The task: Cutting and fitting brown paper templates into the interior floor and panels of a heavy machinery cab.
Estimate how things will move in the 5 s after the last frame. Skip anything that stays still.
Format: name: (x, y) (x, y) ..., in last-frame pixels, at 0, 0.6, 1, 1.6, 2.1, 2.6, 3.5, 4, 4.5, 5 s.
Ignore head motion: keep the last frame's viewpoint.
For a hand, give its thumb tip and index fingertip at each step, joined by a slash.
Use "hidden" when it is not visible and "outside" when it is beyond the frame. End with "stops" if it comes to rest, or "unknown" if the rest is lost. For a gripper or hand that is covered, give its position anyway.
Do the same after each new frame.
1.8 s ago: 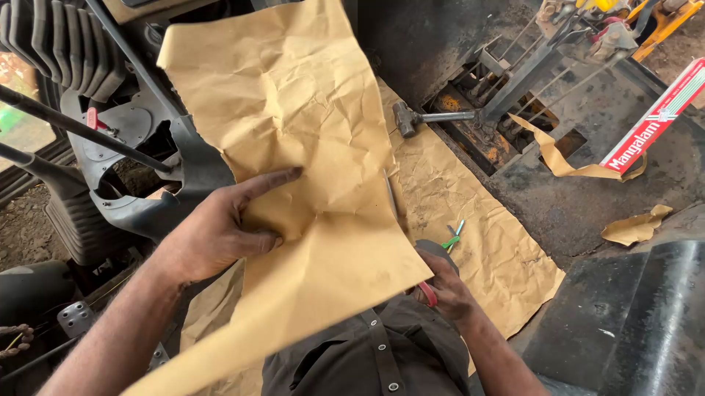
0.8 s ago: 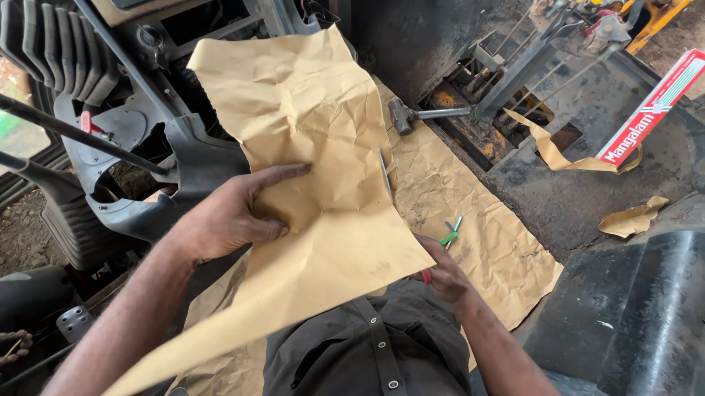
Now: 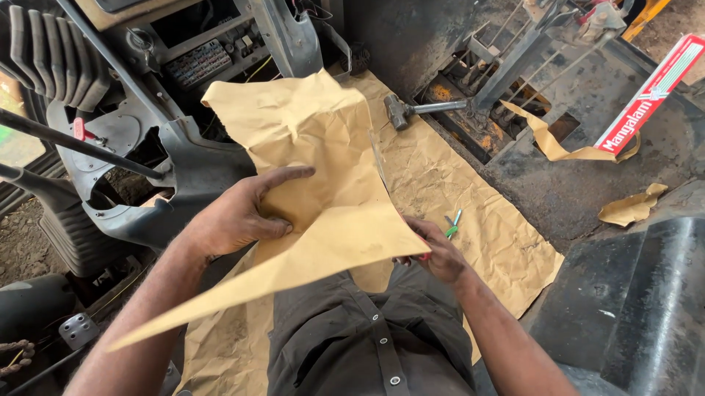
crumpled brown paper template piece: (314, 198) (323, 198) (322, 198) (323, 200) (320, 199) (315, 194) (295, 172) (318, 156) (315, 187) (312, 191)
red-handled scissors: (397, 215) (409, 215) (404, 206) (409, 207) (400, 195) (401, 192) (380, 212) (393, 213) (394, 198) (389, 192)
left hand: (291, 234)/(313, 170) (302, 219)/(314, 167) (300, 219)/(314, 166) (298, 227)/(309, 149) (299, 232)/(306, 149) (299, 238)/(307, 157) (278, 175)/(267, 139) (294, 170)/(285, 123) (294, 172)/(280, 121) (292, 173)/(279, 124)
right hand: (413, 237)/(387, 219) (416, 241)/(392, 217) (414, 236)/(392, 215) (414, 229)/(391, 213) (410, 228)/(389, 211) (410, 228)/(390, 205) (409, 249)/(387, 225) (403, 253)/(387, 231) (405, 238)/(388, 209) (396, 233)/(386, 209)

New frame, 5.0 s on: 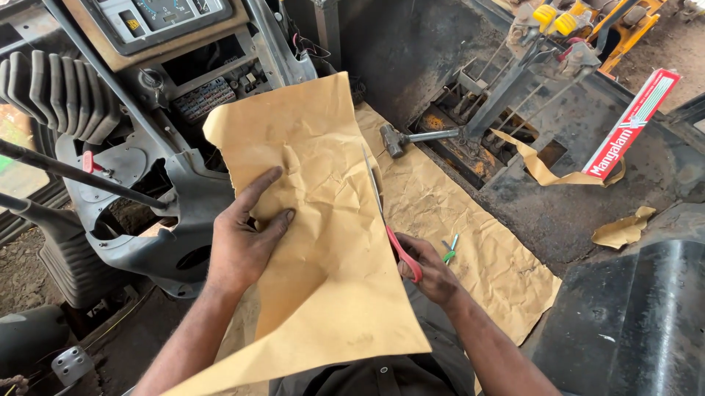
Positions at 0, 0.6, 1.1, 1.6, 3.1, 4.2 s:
crumpled brown paper template piece: (314, 231) (312, 235) (320, 240) (320, 239) (326, 244) (327, 244)
red-handled scissors: (387, 225) (386, 222) (398, 221) (402, 214) (405, 185) (404, 166)
left hand: (294, 215)/(280, 170) (292, 218)/(281, 173) (303, 221)/(296, 173) (306, 225)/(299, 176) (308, 237)/(303, 190) (302, 253)/(305, 209)
right hand: (397, 266)/(384, 242) (392, 263)/(378, 244) (404, 256)/(386, 231) (404, 250)/(385, 222) (404, 226)/(382, 198) (406, 212)/(382, 190)

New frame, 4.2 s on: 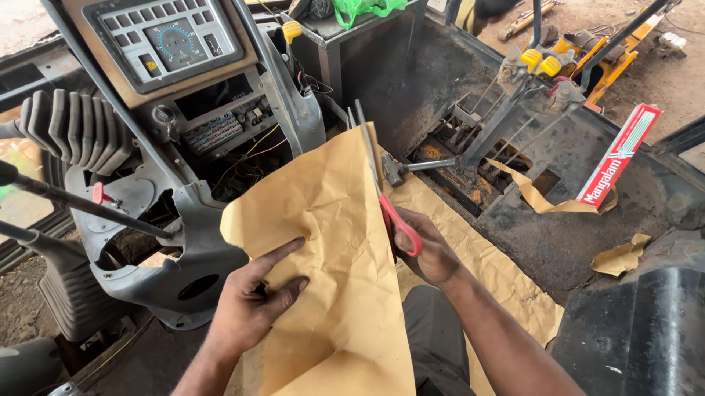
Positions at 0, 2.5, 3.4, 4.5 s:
crumpled brown paper template piece: (325, 275) hidden (342, 224) (313, 285)
red-handled scissors: (381, 196) (502, 383) stops
right hand: (397, 236)/(373, 217) outside (446, 294)/(438, 285) (362, 248)/(360, 232)

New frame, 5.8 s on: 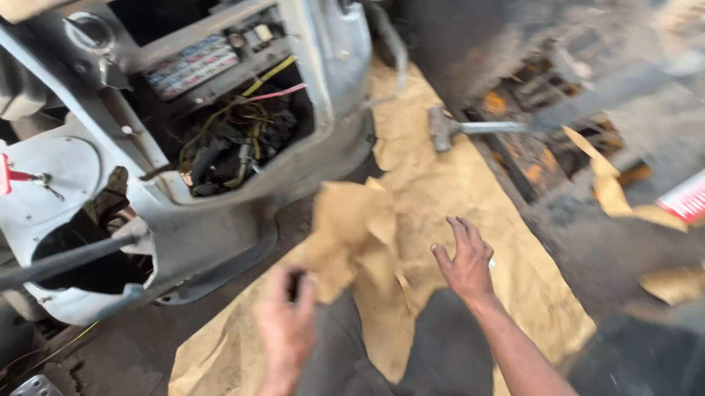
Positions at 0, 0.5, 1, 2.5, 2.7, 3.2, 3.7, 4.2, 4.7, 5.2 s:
crumpled brown paper template piece: (350, 236) (257, 274) (120, 370) (335, 260) (347, 258) (333, 218) (339, 187) (337, 192) (337, 194) (326, 202)
thin brown paper offcut strip: (404, 288) (404, 288) (387, 241) (479, 216) stops
left hand: (310, 278)/(306, 273) (142, 363)/(132, 360) outside/(69, 377) (370, 282)/(345, 246) (322, 253)/(310, 223) (294, 226)/(288, 223) (295, 211)/(285, 209) (292, 207)/(287, 210) (312, 200)/(292, 181) (284, 196)/(283, 195)
right hand: (435, 250)/(452, 219) (431, 309)/(437, 289) (409, 289)/(406, 282) (382, 242)/(378, 234) (395, 229)/(388, 219) (380, 175)/(385, 163) (384, 156)/(389, 139) (385, 162)/(368, 143) (373, 169)/(363, 150) (370, 170)/(364, 154)

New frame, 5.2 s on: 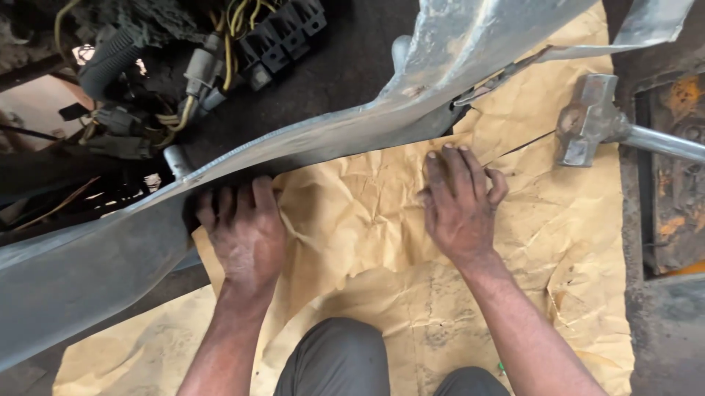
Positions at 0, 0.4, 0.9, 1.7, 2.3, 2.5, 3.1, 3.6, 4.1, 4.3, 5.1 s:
left hand: (265, 191)/(264, 191) (263, 188)/(263, 189) (344, 238)/(316, 201) (352, 230)/(332, 190) (361, 233)/(333, 191) (361, 233)/(333, 191) (367, 227)/(343, 189) (363, 220)/(367, 182) (362, 218)/(376, 178) (359, 219)/(377, 178) (367, 217)/(358, 179)
right hand: (429, 186)/(433, 156) (346, 248)/(352, 194) (354, 245)/(357, 192) (359, 242)/(362, 194) (387, 235)/(391, 185) (383, 233)/(386, 185) (382, 228)/(394, 182) (399, 217)/(417, 171) (417, 199)/(431, 160) (415, 199)/(428, 160) (398, 200)/(414, 166)

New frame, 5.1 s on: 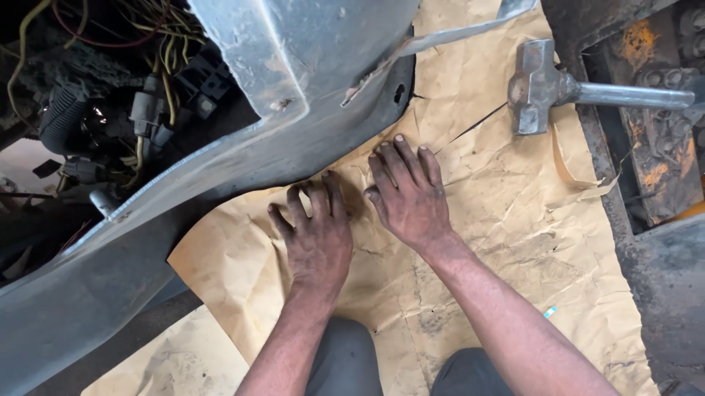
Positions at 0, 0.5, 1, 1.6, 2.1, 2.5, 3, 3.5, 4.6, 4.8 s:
crumpled brown paper template piece: (303, 225) (305, 230) (307, 232) (318, 231) (305, 230) (305, 230) (302, 234) (318, 224) (356, 210) (342, 214)
left hand: (341, 211)/(324, 176) (343, 214)/(320, 182) (345, 219)/(313, 177) (345, 216)/(312, 187) (304, 239)/(250, 208) (303, 239)/(246, 213) (302, 244)/(244, 218) (377, 214)/(359, 171) (355, 157)/(397, 132) (352, 175)/(375, 147)
right hand: (368, 189)/(377, 154) (364, 191)/(372, 152) (367, 196)/(366, 150) (377, 191)/(348, 164) (373, 191)/(343, 168) (373, 193)/(339, 169) (370, 192)/(339, 167) (372, 211)/(363, 162) (408, 183)/(416, 140) (396, 181)/(406, 137)

